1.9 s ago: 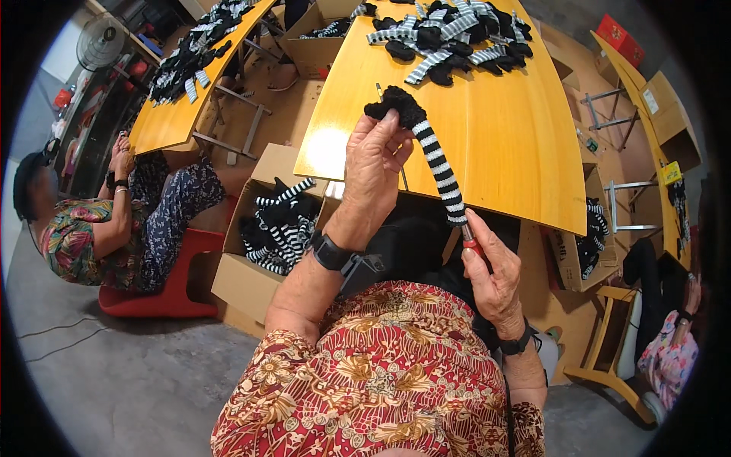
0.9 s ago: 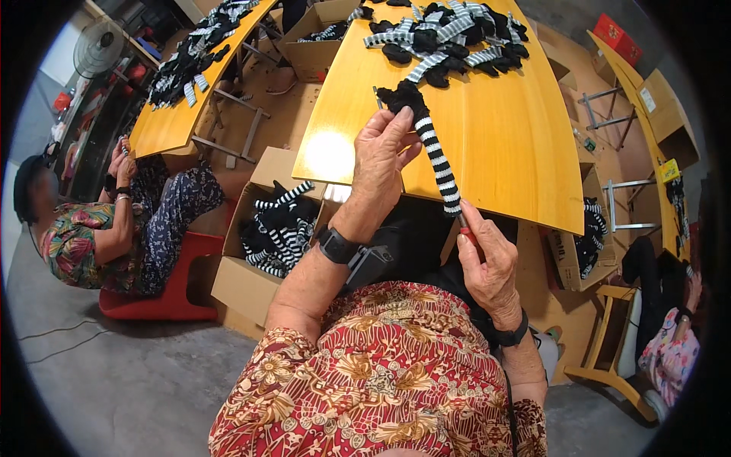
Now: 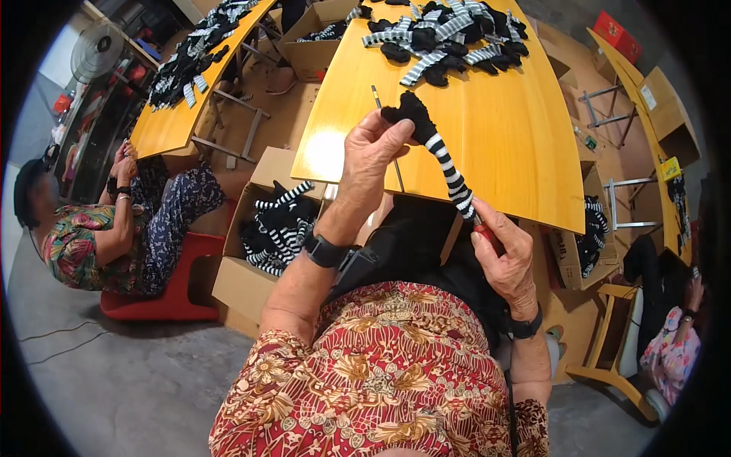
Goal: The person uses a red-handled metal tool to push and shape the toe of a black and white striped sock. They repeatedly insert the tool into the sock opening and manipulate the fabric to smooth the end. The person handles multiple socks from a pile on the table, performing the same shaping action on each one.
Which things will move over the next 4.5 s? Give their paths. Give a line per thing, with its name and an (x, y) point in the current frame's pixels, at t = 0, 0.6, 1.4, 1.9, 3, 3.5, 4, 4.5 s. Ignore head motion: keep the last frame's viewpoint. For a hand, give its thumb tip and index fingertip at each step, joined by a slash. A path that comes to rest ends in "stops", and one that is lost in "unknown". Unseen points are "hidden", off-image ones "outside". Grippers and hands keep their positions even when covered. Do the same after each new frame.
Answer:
black and white striped sock: (437, 149) (444, 143) (440, 127) (442, 132) (415, 127) (421, 144) (431, 148) (443, 144)
red-handled screwdriver: (474, 218) (469, 215) (468, 206) (459, 206) (478, 190) (473, 210) (469, 216) (472, 207)
left hand: (405, 118)/(404, 115) (420, 127)/(420, 120) (412, 104)/(404, 87) (423, 114)/(428, 109) (372, 83)/(388, 87) (386, 90)/(403, 110) (403, 93)/(421, 112) (419, 119)/(416, 145)
right hand: (480, 232)/(478, 198) (474, 228)/(476, 193) (476, 222)/(476, 186) (464, 219)/(470, 182) (495, 205)/(475, 174) (482, 220)/(464, 173) (472, 226)/(463, 186) (473, 216)/(466, 178)

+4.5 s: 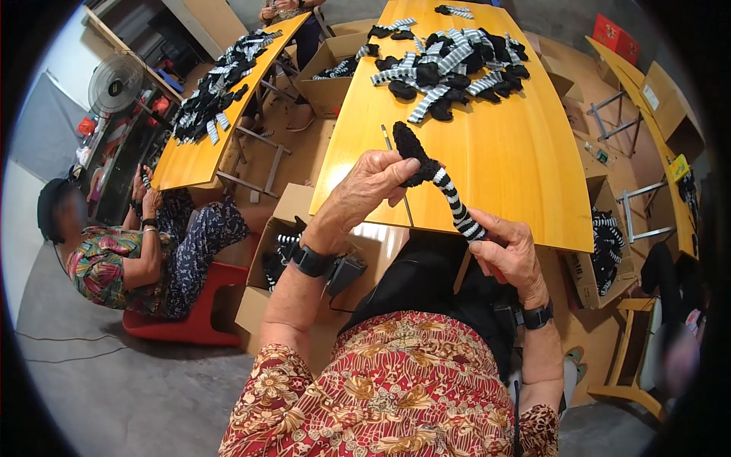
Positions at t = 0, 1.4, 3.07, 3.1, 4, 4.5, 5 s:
black and white striped sock: (443, 182) (370, 131) (450, 188) (454, 187) (337, 169) (293, 246) hidden
red-handled screwdriver: (477, 238) (475, 205) (442, 188) stops
black and white striped sock: (431, 99) (431, 99) (431, 99) (431, 99) (431, 99) (446, 100) (469, 114)
left hand: (418, 161)/(418, 184) (342, 122)/(344, 118) (448, 167)/(452, 162) (453, 172)/(458, 167) (319, 195)/(333, 184) (295, 263)/(286, 254) (338, 208)/(340, 194)
right hand: (476, 247)/(468, 211) (488, 231)/(487, 208) (488, 159)/(479, 171) (489, 157)/(479, 169) (431, 120)/(428, 114) (450, 119)/(446, 117) (508, 97)/(504, 91)

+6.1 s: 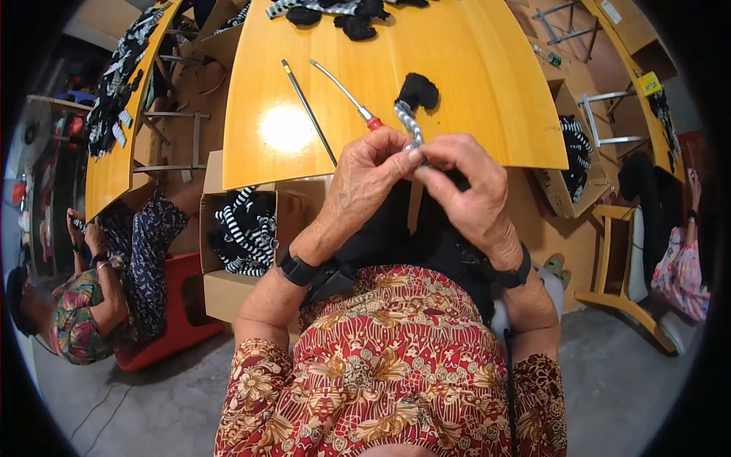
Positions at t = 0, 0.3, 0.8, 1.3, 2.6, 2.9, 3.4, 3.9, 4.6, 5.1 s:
black and white striped sock: (409, 117) (407, 124) (404, 127) (415, 129) (450, 133) (466, 139) (451, 167) (449, 178) (451, 195) (453, 194)
left hand: (414, 150)/(418, 154) (414, 150)/(423, 156) (412, 154)/(414, 157) (412, 146)/(406, 161) (432, 146)/(432, 149) (452, 170)/(452, 147) (442, 154)/(449, 162) (445, 182)/(441, 184) (449, 188)/(446, 181) (445, 177)/(445, 176)
right hand: (426, 169)/(433, 148) (433, 166)/(436, 150) (428, 157)/(426, 155) (440, 158)/(441, 158) (449, 160)/(447, 155) (462, 159)/(460, 154) (470, 161)/(465, 165) (468, 174)/(465, 173) (465, 193)/(461, 192) (467, 183)/(469, 184)

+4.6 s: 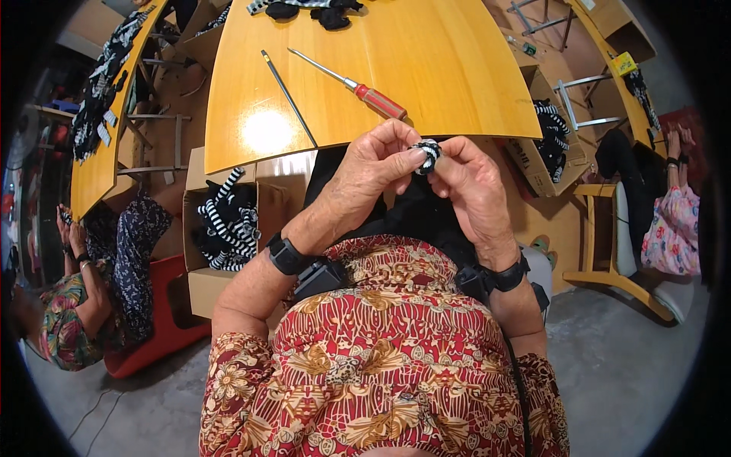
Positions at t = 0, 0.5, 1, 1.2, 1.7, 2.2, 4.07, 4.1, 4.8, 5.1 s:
black and white striped sock: (426, 155) (429, 157) (427, 164) (426, 160) (428, 161) (434, 161) (421, 172) (420, 174) (427, 153) (431, 162)
left hand: (424, 151)/(420, 146) (420, 142)/(419, 142) (420, 152)/(418, 153) (418, 146)/(416, 149) (424, 150)/(425, 153) (421, 144)/(427, 148) (420, 165)/(418, 161) (418, 164)/(415, 161) (418, 141)/(416, 143) (425, 170)/(426, 149)
right hand: (440, 157)/(437, 157) (442, 150)/(444, 152) (442, 160)/(443, 156) (438, 168)/(440, 161) (445, 165)/(446, 164) (449, 164)/(449, 166) (437, 169)/(432, 164) (434, 172)/(428, 166) (442, 148)/(441, 155) (446, 149)/(444, 152)

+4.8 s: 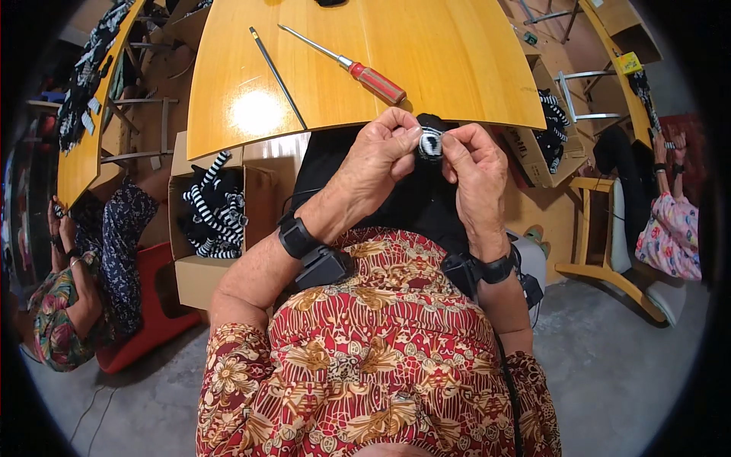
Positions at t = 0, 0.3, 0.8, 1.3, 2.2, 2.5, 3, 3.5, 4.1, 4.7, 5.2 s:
black and white striped sock: (429, 141) (433, 150) (437, 132) (424, 136) (414, 149) (413, 155) (432, 141) (423, 141) (417, 154) (411, 159) (408, 153)
left hand: (421, 127)/(417, 128) (428, 159)/(428, 135) (409, 133)/(412, 125) (409, 133)/(405, 131) (409, 148)/(404, 140) (412, 147)/(408, 141) (416, 152)/(418, 140) (414, 133)/(408, 131) (407, 139)/(404, 134) (407, 142)/(407, 132) (392, 131)/(385, 109)
right hand: (445, 136)/(444, 143) (450, 137)/(448, 140) (453, 137)/(451, 140) (432, 147)/(437, 147) (434, 155)/(440, 141) (420, 163)/(428, 153) (448, 143)/(450, 140) (439, 137)/(437, 138) (433, 150)/(429, 144) (438, 146)/(436, 134) (426, 157)/(426, 153)

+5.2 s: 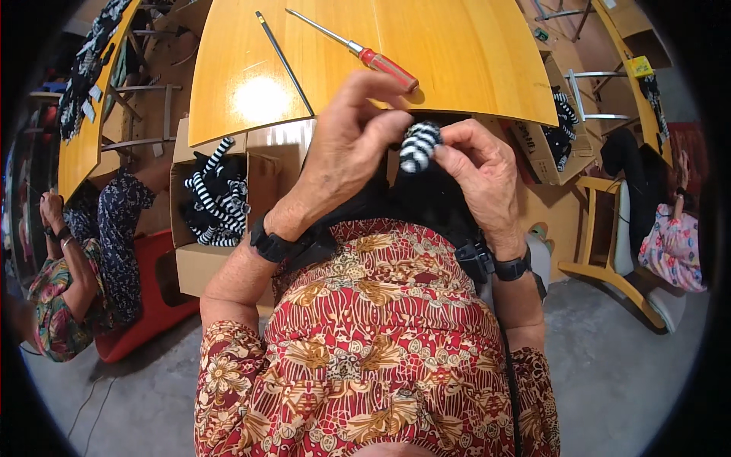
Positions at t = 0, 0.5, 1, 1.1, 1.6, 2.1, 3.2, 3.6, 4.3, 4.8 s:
black and white striped sock: (420, 143) (432, 147) (426, 132) (433, 134) (417, 142) (431, 136) (427, 130) (416, 135) (426, 158) (416, 148)
left hand: (405, 119)/(398, 95) (417, 152)/(414, 147) (407, 121)/(403, 124) (410, 118)/(408, 121) (416, 130)/(414, 128) (416, 125)/(418, 127) (406, 129)/(410, 118) (403, 130)/(401, 124) (414, 145)/(415, 141) (409, 132)/(405, 128)
right hand: (439, 148)/(440, 143) (438, 153)/(440, 141) (446, 137)/(446, 144) (446, 136)/(442, 141) (433, 147)/(434, 153) (446, 123)/(442, 133) (445, 138)/(449, 134) (449, 138)/(457, 124) (440, 157)/(441, 144) (410, 172)/(412, 152)

